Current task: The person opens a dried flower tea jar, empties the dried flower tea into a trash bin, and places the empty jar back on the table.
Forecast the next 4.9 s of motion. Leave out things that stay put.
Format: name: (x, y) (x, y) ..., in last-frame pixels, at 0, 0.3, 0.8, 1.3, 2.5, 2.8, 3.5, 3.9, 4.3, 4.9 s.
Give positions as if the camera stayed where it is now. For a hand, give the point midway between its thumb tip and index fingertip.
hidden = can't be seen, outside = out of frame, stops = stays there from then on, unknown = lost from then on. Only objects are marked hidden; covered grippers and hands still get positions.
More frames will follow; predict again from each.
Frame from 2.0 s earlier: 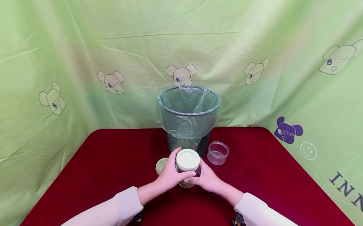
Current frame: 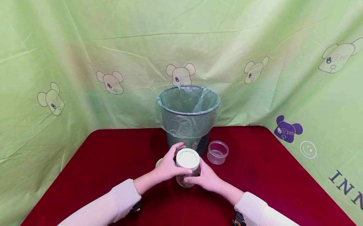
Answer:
pale green jar lid: (187, 159) (187, 159) (188, 159) (188, 159) (187, 159) (187, 159) (187, 159) (188, 158) (182, 151) (167, 148)
left hand: (191, 158) (192, 159) (194, 161) (194, 161) (192, 159) (192, 161) (193, 161) (193, 159) (187, 153) (172, 149)

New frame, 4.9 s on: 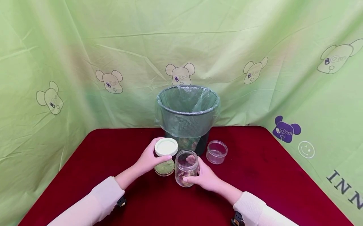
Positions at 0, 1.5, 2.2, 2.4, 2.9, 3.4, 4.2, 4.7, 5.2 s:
pale green jar lid: (166, 148) (157, 145) (157, 147) (157, 148) (157, 149) stops
left hand: (171, 149) (161, 148) (160, 151) (159, 151) (157, 153) (157, 155) (157, 152) (154, 128) (158, 107)

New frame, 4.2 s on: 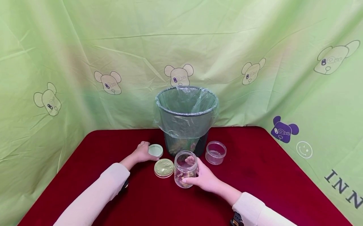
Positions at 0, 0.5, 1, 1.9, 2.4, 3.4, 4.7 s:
clear glass jar: (185, 169) (185, 169) (186, 170) (185, 170) (187, 170) (212, 149) (232, 84)
dried flower tea: (187, 176) (187, 176) (187, 176) (186, 176) (187, 177) (211, 162) (232, 100)
left hand: (156, 153) (153, 128) (157, 108) (166, 101) stops
right hand: (189, 170) (189, 170) (189, 170) (189, 170) (189, 171) (214, 150) (235, 83)

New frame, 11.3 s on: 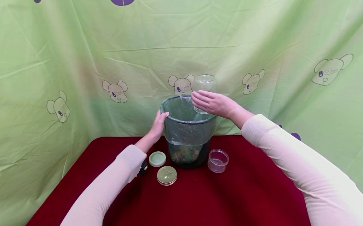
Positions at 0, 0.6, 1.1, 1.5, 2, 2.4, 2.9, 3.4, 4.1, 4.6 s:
clear glass jar: (204, 94) (204, 94) (204, 96) (204, 95) (204, 93) (205, 92) (208, 89) (213, 87) (223, 87) (230, 88)
right hand: (201, 101) (202, 102) (202, 103) (202, 103) (201, 101) (201, 98) (205, 93) (213, 86) (228, 85) (235, 89)

